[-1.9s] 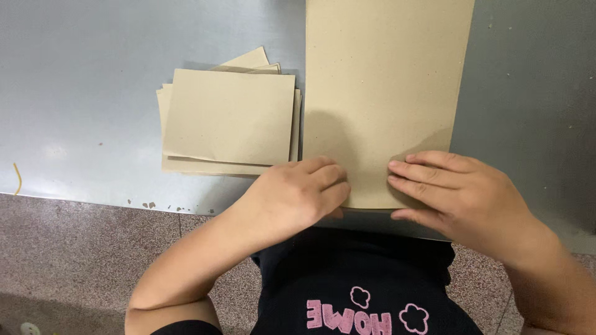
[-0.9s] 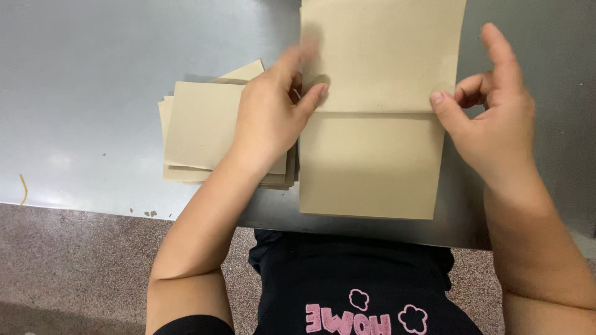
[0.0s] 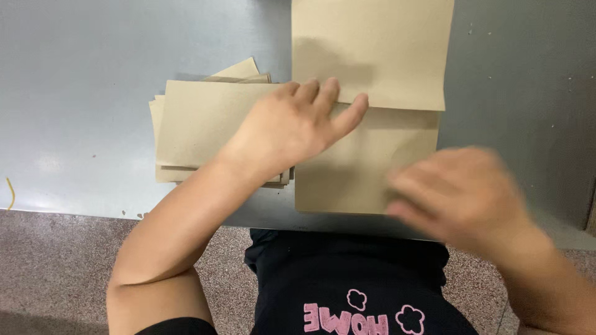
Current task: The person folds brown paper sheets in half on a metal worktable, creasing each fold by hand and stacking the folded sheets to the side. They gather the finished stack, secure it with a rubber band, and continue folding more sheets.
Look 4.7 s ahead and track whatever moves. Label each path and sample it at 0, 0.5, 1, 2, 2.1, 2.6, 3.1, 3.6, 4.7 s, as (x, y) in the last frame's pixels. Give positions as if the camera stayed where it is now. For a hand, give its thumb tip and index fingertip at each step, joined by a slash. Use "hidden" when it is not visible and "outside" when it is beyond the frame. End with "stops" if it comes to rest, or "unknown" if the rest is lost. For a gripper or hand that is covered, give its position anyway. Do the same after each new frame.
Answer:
brown paper sheet: (371, 52) (232, 130) (219, 119) (219, 119) (219, 119) (219, 119) (219, 119) hidden hidden
brown paper sheet: (363, 156) (363, 156) (394, 85) (412, 28) (413, 27) (418, 26) (322, 86) (278, 85) (278, 85)
brown paper sheet: hidden hidden hidden (395, 159) (395, 159) (395, 159) (395, 159) (440, 74) (446, 22)
left hand: (313, 122)/(349, 93) (202, 170)/(213, 158) (332, 172)/(346, 149) (349, 76)/(343, 46) (355, 90)/(342, 59) (331, 108)/(348, 72) (249, 130)/(260, 118) (344, 206)/(347, 175) (369, 50)/outside
right hand: (392, 203)/(399, 173) (401, 212)/(393, 192) (416, 191)/(414, 177) (462, 69)/(474, 30) (429, 80)/(428, 56) (461, 149)/(479, 120) (406, 215)/(404, 198) (442, 210)/(439, 190) (508, 51)/outside

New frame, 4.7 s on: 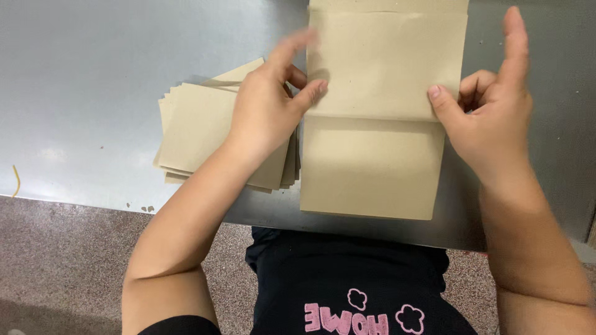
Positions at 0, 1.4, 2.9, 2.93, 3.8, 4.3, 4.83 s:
brown paper sheet: (385, 67) (280, 100) (208, 135) (208, 135) hidden hidden hidden
brown paper sheet: (371, 171) (371, 171) (368, 67) (366, 67) (233, 140) (212, 123) (212, 123)
brown paper sheet: hidden hidden (340, 185) (340, 185) (340, 185) (373, 110) (379, 79)
left hand: (321, 87)/(310, 46) (237, 158)/(249, 139) (324, 118)/(315, 83) (323, 119)/(318, 84) (213, 177)/(220, 167) (323, 213)/(327, 192) (319, 126)/(314, 109)
right hand: (439, 90)/(508, 33) (360, 224)/(356, 199) (346, 136)/(348, 115) (339, 142)/(342, 117) (370, 213)/(371, 200) (376, 215)/(376, 201) (425, 151)/(445, 114)

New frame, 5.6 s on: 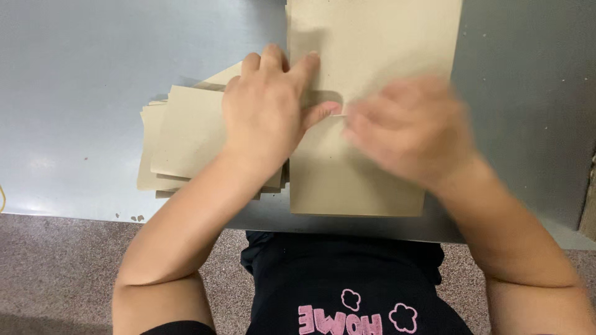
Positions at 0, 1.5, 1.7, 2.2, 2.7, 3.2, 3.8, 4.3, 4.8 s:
brown paper sheet: (371, 56) (189, 132) (189, 132) (189, 132) (189, 132) (189, 132) hidden hidden hidden
brown paper sheet: (349, 181) (366, 108) (366, 103) (366, 71) (372, 53) (373, 57) (247, 133) (219, 136) (219, 136)
brown paper sheet: hidden hidden hidden (365, 167) (365, 167) (365, 167) (365, 167) (364, 109) (364, 108)
left hand: (330, 111)/(310, 60) (319, 216)/(322, 192) (321, 203)/(317, 190) (308, 115)/(301, 94) (324, 71)/(314, 46) (310, 111)/(305, 71) (207, 168)/(209, 164) (319, 215)/(318, 197) (296, 177)/(316, 152)
right hand: (349, 117)/(356, 94) (379, 218)/(379, 201) (377, 212)/(377, 199) (428, 139)/(440, 103) (433, 73)/(463, 12) (408, 141)/(413, 115) (377, 219)/(370, 189) (376, 214)/(367, 188) (394, 233)/(373, 182)

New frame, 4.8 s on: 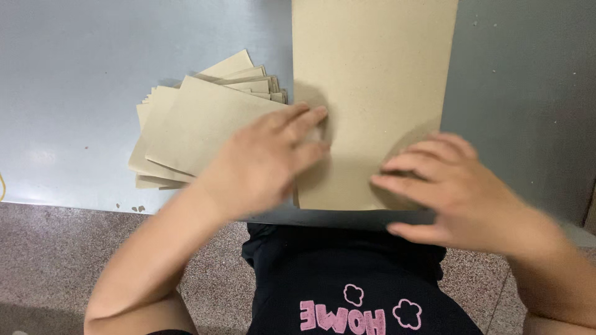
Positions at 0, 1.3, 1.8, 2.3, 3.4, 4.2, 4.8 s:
brown paper sheet: (371, 100) (371, 59) (344, 85) (219, 140) hidden hidden hidden
stack of folded brown paper sheets: (212, 121) (212, 121) (212, 121) (212, 121) (215, 144) (212, 154) (157, 113)
left hand: (299, 171)/(319, 146) (312, 113)/(314, 60) (281, 132)/(297, 103) (156, 208)/(106, 199) (205, 150)/(148, 132) (211, 180)/(204, 165) (217, 187)/(67, 200)
right hand: (396, 230)/(377, 178) (413, 127)/(428, 99) unknown

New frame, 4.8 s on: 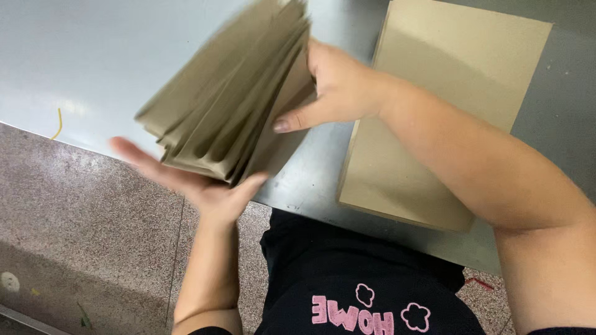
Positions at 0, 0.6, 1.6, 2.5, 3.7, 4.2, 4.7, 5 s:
stack of folded brown paper sheets: (235, 98) (243, 120) (252, 138) (289, 136) outside (209, 75) (231, 221) (241, 221)
stack of large flat brown paper sheets: (452, 102) (452, 102) (452, 102) (452, 102) (452, 102) (457, 113) (422, 119) (422, 119)
left hand: (262, 178)/(137, 160) (282, 154)/(164, 152) (265, 162)/(192, 142) (311, 126)/(293, 111) unknown
right hand: (283, 130)/(258, 48) (279, 91)/(269, 24) (299, 116)/(278, 84) (270, 128)/(330, 112) outside (232, 86)/(265, 27) (274, 224)/(278, 171) (262, 208)/(268, 140)

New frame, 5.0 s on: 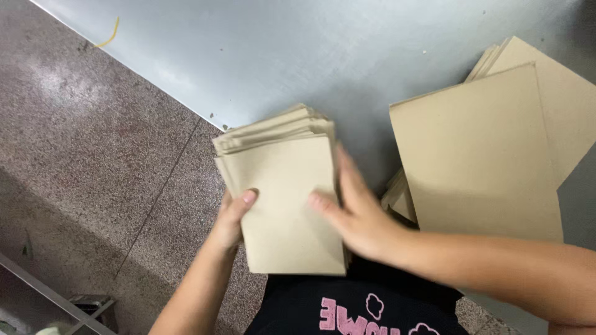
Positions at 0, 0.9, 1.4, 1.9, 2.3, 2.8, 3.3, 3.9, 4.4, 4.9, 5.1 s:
stack of folded brown paper sheets: (284, 194) (338, 209) (339, 198) (336, 205) (339, 206) (342, 205) (356, 214) (370, 231) (357, 241) (341, 256) (356, 243)
stack of large flat brown paper sheets: (484, 154) (504, 185) (535, 183) (527, 173) stops
yellow rubber band: hidden hidden hidden hidden hidden hidden (307, 126) (321, 155) (331, 117) (371, 109) (289, 102)
left hand: (256, 196)/(262, 166) (307, 221)/(277, 147) (310, 198)/(299, 147) (299, 221)/(299, 163) (300, 225)/(299, 162) (300, 225)/(301, 154) (304, 254)/(280, 127) (310, 262)/(318, 165) (291, 265)/(322, 165) (283, 274)/(317, 180) (310, 239)/(323, 157)
right hand: (305, 187)/(328, 123) (449, 124)/(449, 95) (569, 109)/(586, 74) (542, 58)/(544, 29) (355, 241)/(343, 224) (511, 62)/(511, 45) (332, 135)/(323, 135) (332, 125)/(337, 143) (349, 26)/(334, 45) unknown

